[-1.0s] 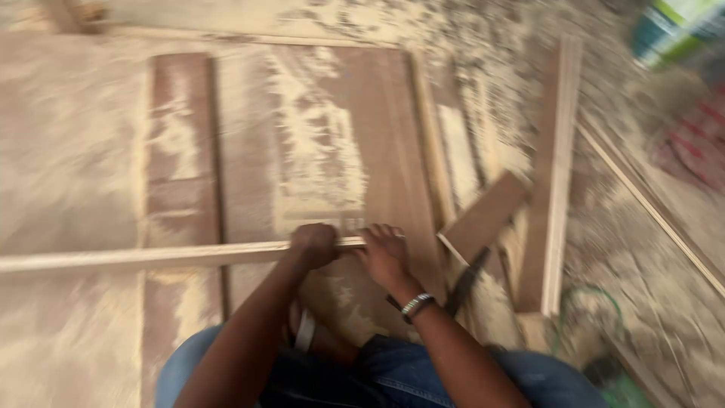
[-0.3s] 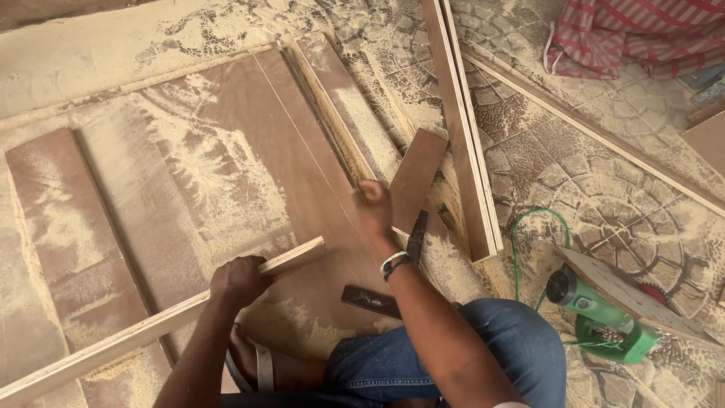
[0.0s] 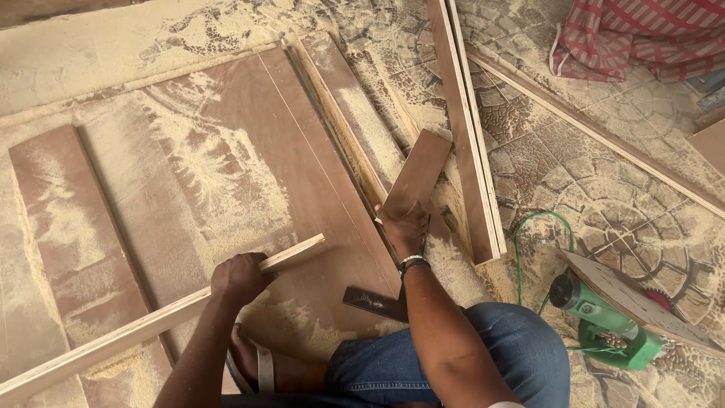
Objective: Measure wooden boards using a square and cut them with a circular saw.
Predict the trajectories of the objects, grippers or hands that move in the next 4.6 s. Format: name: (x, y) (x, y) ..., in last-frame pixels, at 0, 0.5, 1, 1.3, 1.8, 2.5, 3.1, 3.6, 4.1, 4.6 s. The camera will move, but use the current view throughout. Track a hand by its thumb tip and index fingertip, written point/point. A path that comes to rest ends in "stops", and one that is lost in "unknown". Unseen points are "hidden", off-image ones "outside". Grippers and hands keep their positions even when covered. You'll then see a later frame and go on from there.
long plywood strip: (159, 322) (160, 320) (165, 313) (170, 313) (176, 306) (165, 311) (159, 309) (135, 306) stops
short plywood offcut: (416, 178) (419, 175) (477, 108) (527, 145) (545, 230) stops
pair of plywood strips: (466, 128) (466, 128) (466, 128) (466, 128) (466, 128) (471, 121) (463, 120) (411, 139) (390, 145) (392, 143)
left hand: (277, 277)/(266, 268) (279, 277)/(265, 273) (281, 269)/(267, 266) (280, 268)/(266, 265) (277, 270)/(264, 264) (272, 265)/(256, 253) (310, 255)/(293, 223) (391, 275)/(366, 230) (353, 279)/(335, 250) (353, 279)/(336, 249)
right hand: (375, 210)/(422, 198) (381, 213)/(423, 193) (505, 110)/(485, 111) (530, 168)/(532, 173) (484, 237)/(501, 241) (487, 231)/(503, 221) (476, 215)/(494, 216) (373, 236)/(387, 254) (355, 276)/(372, 271) (357, 281)/(369, 266)

